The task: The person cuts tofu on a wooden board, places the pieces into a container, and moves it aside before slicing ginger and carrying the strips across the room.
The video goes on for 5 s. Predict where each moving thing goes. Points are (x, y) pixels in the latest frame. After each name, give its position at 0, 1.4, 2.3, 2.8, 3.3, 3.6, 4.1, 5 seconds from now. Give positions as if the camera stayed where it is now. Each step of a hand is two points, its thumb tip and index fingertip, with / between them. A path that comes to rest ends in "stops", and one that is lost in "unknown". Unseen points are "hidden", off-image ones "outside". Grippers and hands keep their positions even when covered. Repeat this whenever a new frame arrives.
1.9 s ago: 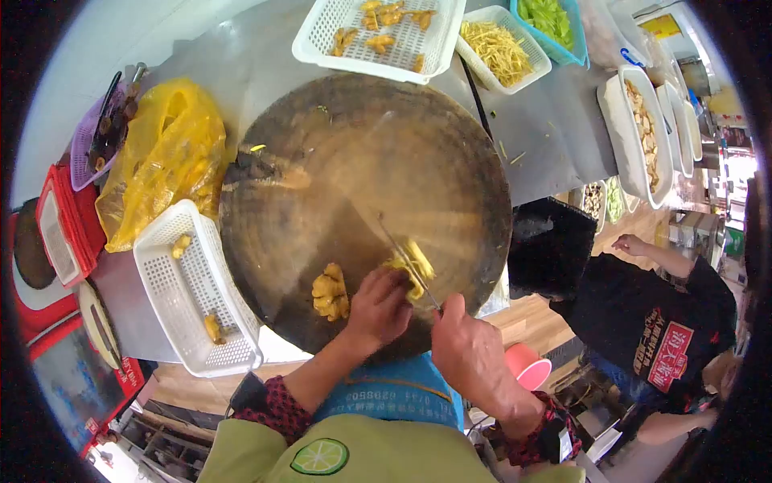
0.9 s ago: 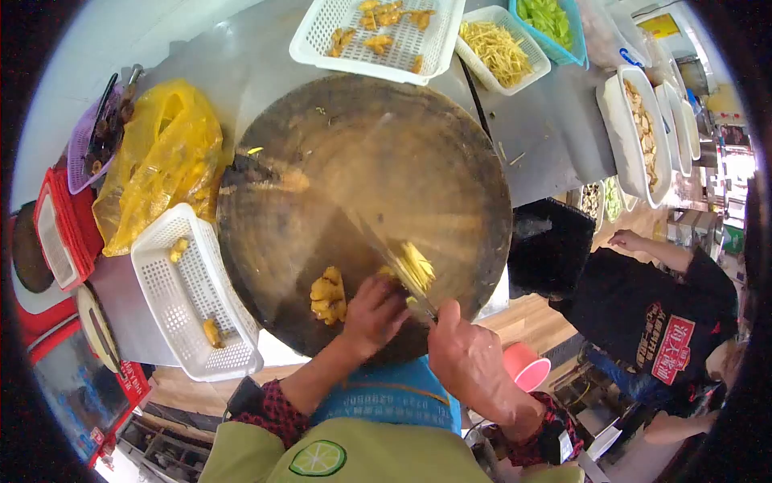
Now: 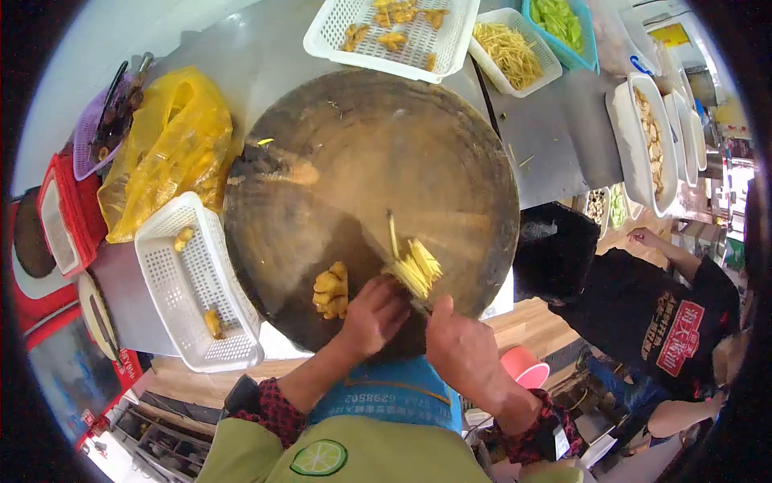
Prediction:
cleaver with wooden handle: (396, 268) (393, 280) (396, 288) (399, 277) (426, 229) (416, 255) (458, 269) (504, 215)
bunch of sliced ginger strips: (415, 267) (402, 270) (397, 272) (354, 308) (354, 308) (354, 308) (354, 308) (497, 165)
left hand: (405, 311)/(407, 297) (395, 319)/(399, 303) (394, 321)/(397, 307) (399, 324)/(397, 305) (410, 318)/(402, 306) (408, 318)/(403, 307) (396, 312)/(384, 289) (490, 187)/(486, 144)
right hand: (435, 326)/(444, 322) (423, 329)/(437, 328) (422, 333)/(436, 331) (421, 328)/(437, 322) (459, 306)/(457, 274) (448, 306)/(451, 286) (471, 320)/(470, 319) (499, 273)/(497, 272)

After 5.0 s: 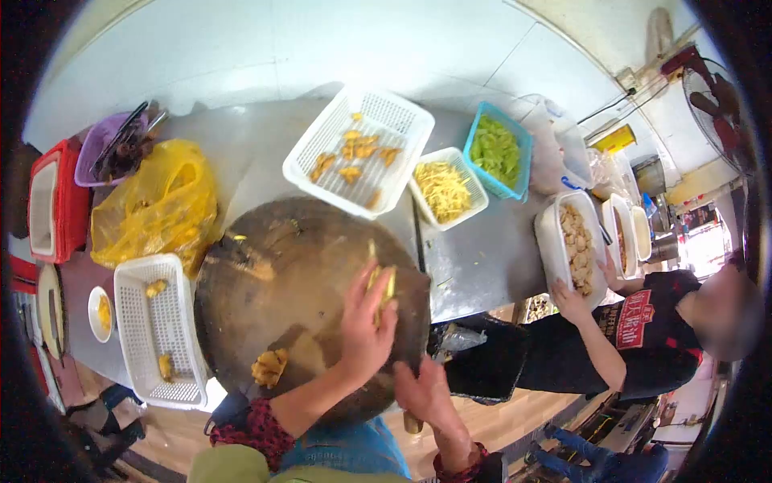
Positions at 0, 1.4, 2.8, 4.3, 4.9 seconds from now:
cleaver with wooden handle: (409, 324) (352, 320) stops
small white basket of ginger strips: (446, 188) (446, 188) (390, 429) (380, 436) (388, 457)
large white perforated basket: (160, 330) (160, 330) (160, 330) (159, 340) (270, 83)
left hand: (388, 303)/(387, 274) (348, 236)/(345, 216) (275, 429)/(277, 412) (124, 394)/(123, 384) (161, 133)/(162, 97)
right hand: (398, 365)/(398, 365) (426, 308)/(427, 306) (404, 463)/(407, 447) (394, 476)/(398, 454) outside/(400, 475)

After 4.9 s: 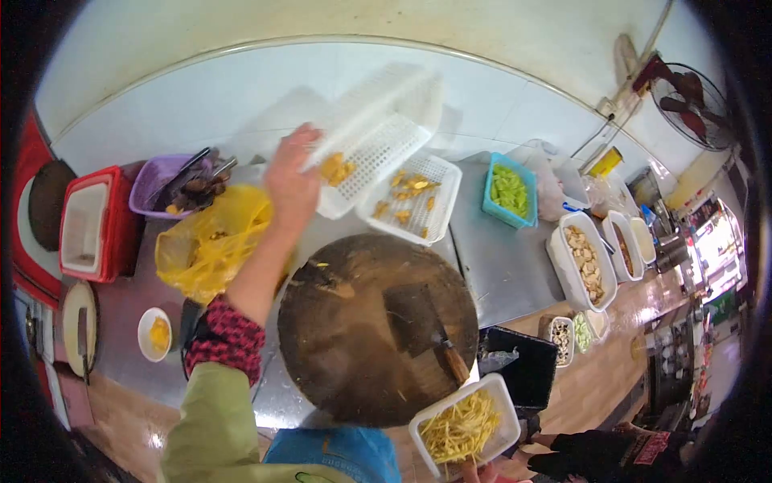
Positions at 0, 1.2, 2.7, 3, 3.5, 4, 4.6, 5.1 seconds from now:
small white basket of ginger strips: (464, 427) (414, 439) (567, 481) (600, 439) (634, 411) (657, 407) (674, 381) (689, 362)
large white perforated basket: (374, 142) (246, 362) (249, 380) (249, 380) hidden hidden hidden hidden
small white bowl with egg: (156, 334) (156, 334) (518, 298) (504, 269) (528, 258) (528, 258) (528, 258) hidden
left hand: (307, 164)/(317, 138) (208, 417)/(210, 420) (507, 309)/(502, 304) (495, 273)/(493, 270) (558, 308)/(549, 305) (631, 408)/(626, 409) (654, 389)/(649, 387) (669, 372)/(666, 372)
right hand: (470, 459)/(474, 448) (461, 448)/(460, 444) outside (562, 471)/(560, 467) (602, 442)/(600, 441) (634, 436)/(631, 439) (651, 397)/(656, 386) (678, 379)/(677, 375)

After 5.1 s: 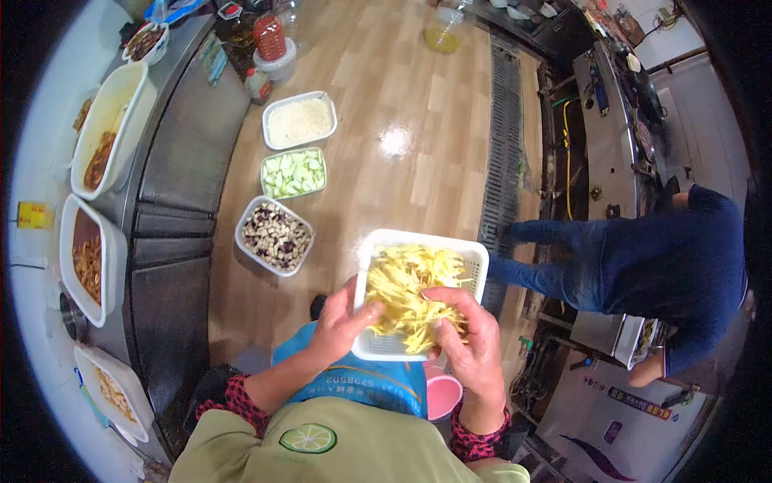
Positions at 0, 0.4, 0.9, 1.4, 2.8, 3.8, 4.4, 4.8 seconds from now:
small white basket of ginger strips: (419, 296) (485, 139) (459, 11) outside outside outside outside outside
left hand: (379, 307)/(382, 280) (448, 159)/(442, 152) (440, 7)/(437, 13) outside outside outside outside outside
right hand: (439, 325)/(428, 302) (525, 139)/(524, 115) (481, 1)/outside outside outside outside outside outside

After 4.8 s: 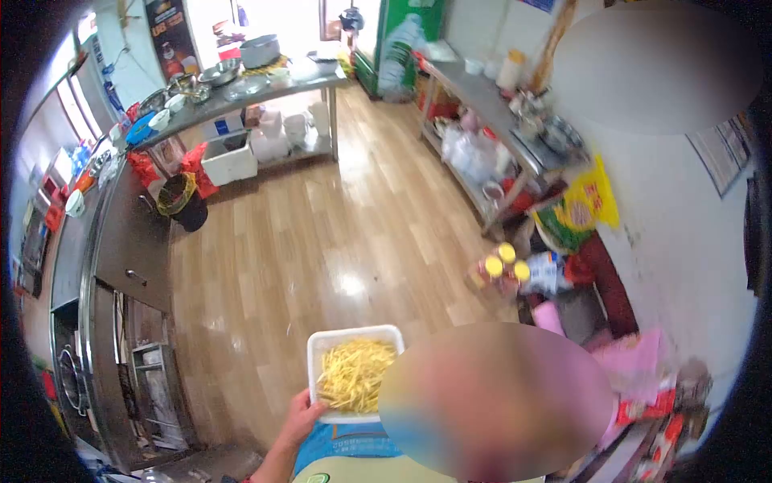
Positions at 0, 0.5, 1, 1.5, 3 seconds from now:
small white basket of ginger strips: (356, 374) (377, 132) (382, 76) (373, 46) (278, 29)
left hand: (326, 405)/(331, 392) (358, 167)/(361, 170) (373, 91)/(372, 93) (368, 48)/(368, 51) (286, 28)/(284, 29)
right hand: (422, 369)/(431, 351) (441, 111)/(442, 103) (425, 60)/(424, 60) (415, 39)/(414, 39) (288, 8)/(288, 10)

